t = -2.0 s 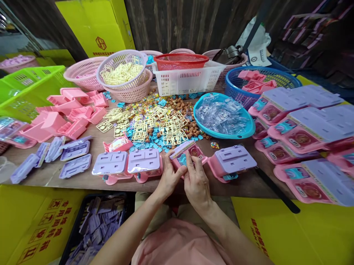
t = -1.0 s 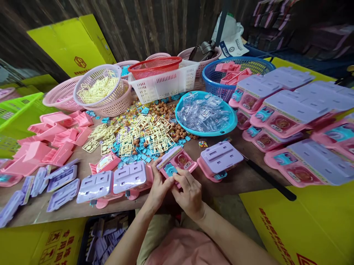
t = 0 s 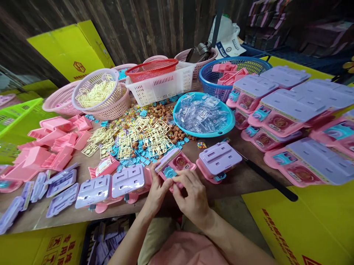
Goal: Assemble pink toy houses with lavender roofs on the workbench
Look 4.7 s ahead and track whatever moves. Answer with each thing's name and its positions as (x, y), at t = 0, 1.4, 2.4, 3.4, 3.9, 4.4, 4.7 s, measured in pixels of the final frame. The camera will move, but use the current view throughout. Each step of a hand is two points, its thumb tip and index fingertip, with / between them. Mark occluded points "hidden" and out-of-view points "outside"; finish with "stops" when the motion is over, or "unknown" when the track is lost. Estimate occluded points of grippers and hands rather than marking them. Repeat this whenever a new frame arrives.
pink toy house with lavender roof: (175, 166) (175, 169) (175, 171) (174, 172) (172, 173) (174, 172) (191, 170)
left hand: (170, 177)/(160, 163) (174, 178)/(163, 163) (177, 180)/(164, 163) (181, 185)/(167, 164) (172, 181)/(162, 163) (177, 186)/(164, 163) (188, 184)/(179, 158)
right hand: (176, 181)/(172, 176) (176, 171)/(179, 153) (176, 173)/(180, 153) (171, 175)/(177, 159) (172, 171)/(175, 158) (182, 175)/(179, 153) (178, 134)/(174, 130)

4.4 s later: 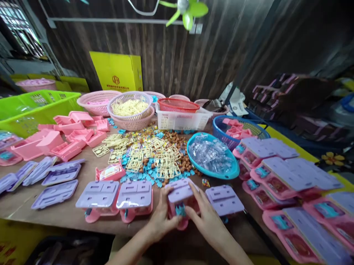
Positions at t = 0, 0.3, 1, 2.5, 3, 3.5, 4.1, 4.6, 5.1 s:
pink toy house with lavender roof: (182, 199) (194, 202) (191, 198) stops
pink toy house with lavender roof: (135, 199) (135, 199) (135, 199) (135, 199) (139, 196) (151, 199) (145, 202) (146, 200) (147, 195)
small blue plastic toy part: hidden hidden (161, 131) (181, 183) (168, 204) (166, 210) (141, 209) (141, 205) (144, 198)
left hand: (180, 214)/(173, 186) (186, 218)/(185, 186) (146, 166)/(150, 146) (158, 146)/(163, 147) (130, 204)/(145, 178) (145, 214)/(143, 186) (131, 203)/(133, 191) (135, 202)/(137, 193) (139, 202)/(136, 188)
right hand: (188, 204)/(188, 182) (194, 164)/(190, 160) (160, 128)/(162, 130) (179, 170)/(174, 175) (162, 202)/(163, 202) (166, 209)/(165, 199) (138, 215)/(145, 205) (142, 212)/(142, 207) (145, 208)/(143, 199)

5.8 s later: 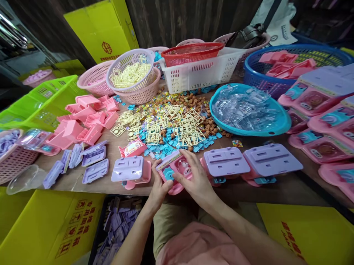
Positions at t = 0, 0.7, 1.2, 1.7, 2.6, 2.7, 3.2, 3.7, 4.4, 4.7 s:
pink toy house with lavender roof: (175, 170) (176, 168) (175, 166) (174, 167) (169, 172) (169, 172) (168, 173) (165, 175) stops
left hand: (171, 179)/(161, 161) (172, 176)/(161, 159) (164, 170)/(163, 159) (161, 168)/(162, 158) (159, 170)/(163, 162) stops
right hand: (173, 171)/(178, 150) (173, 172)/(173, 171) (171, 169)/(173, 171) (171, 169)/(172, 169) (169, 177)/(172, 176) (168, 177)/(172, 176) (174, 173)/(177, 173) (168, 178)/(172, 175) (168, 179)/(175, 177) (168, 178)/(174, 177)

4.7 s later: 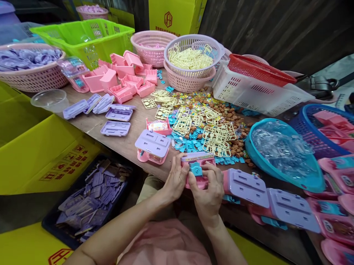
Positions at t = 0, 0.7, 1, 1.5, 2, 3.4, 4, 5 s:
pink toy house with lavender roof: (199, 168) (200, 171) (202, 173) (199, 176) (198, 174) (199, 170) (198, 171) (206, 176)
small blue plastic toy part: (196, 169) (194, 172) (195, 175) (193, 185) (190, 181) (192, 174) (193, 175) (195, 187)
left hand: (186, 162)/(188, 156) (198, 176)/(190, 157) (201, 185)/(193, 161) (195, 196)/(192, 166) (195, 193)/(190, 163) (199, 186)/(191, 157) (200, 184)/(192, 158) (168, 169)/(162, 152)
right hand: (192, 172)/(198, 174) (201, 170)/(213, 154) (201, 177)/(216, 158) (193, 185)/(211, 166) (194, 187)/(208, 169) (196, 174)/(210, 154) (195, 174)/(206, 161) (186, 143)/(188, 141)

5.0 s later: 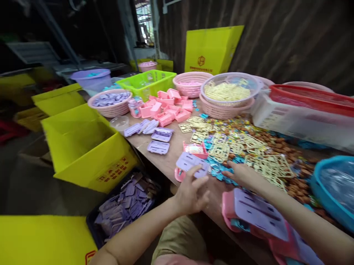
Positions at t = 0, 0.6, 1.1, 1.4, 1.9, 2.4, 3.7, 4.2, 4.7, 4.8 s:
pink toy house with lavender roof: (191, 166) (191, 166) (191, 166) (191, 171) (195, 177) (194, 173) stops
small blue plastic toy part: hidden (205, 174) (202, 173) (206, 182) (195, 182) (191, 176) stops
left hand: (209, 195)/(208, 176) (200, 172)/(206, 162) (201, 167)/(198, 165) (183, 174)/(190, 155) (187, 167)/(185, 162) (184, 170)/(183, 162) stops
right hand: (224, 171)/(226, 169) (209, 169)/(205, 159) (196, 176)/(197, 163) (206, 186)/(204, 175) (194, 187)/(197, 181) (190, 180)/(192, 173) (190, 180)/(194, 182) (190, 180)/(191, 183) (191, 181)/(193, 180) (190, 181)/(193, 180)

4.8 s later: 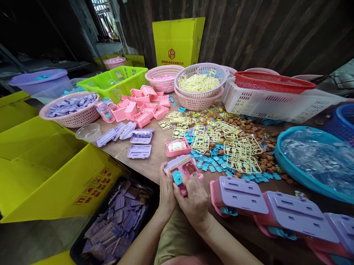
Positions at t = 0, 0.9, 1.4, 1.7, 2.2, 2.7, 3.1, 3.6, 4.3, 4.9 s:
small blue plastic toy part: (178, 177) (177, 176) (176, 176) (175, 175) (178, 178) (179, 182) (180, 182) (180, 180) (179, 183) (180, 188)
left hand: (167, 172)/(167, 164) (167, 172)/(167, 163) (179, 181)/(168, 163) (179, 181)/(170, 165) (181, 183)/(171, 166) (183, 187)/(172, 167) (185, 189)/(173, 167) (184, 188)/(173, 167) (184, 189)/(175, 169) (183, 197)/(175, 165)
right hand: (177, 182)/(179, 181) (175, 181)/(178, 179) (180, 185)/(177, 181) (181, 184)/(177, 176) (182, 173)/(189, 158) (182, 176)/(193, 164) (183, 176)/(195, 165) (182, 176)/(182, 174) (182, 178)/(184, 181) (187, 186)/(194, 165)

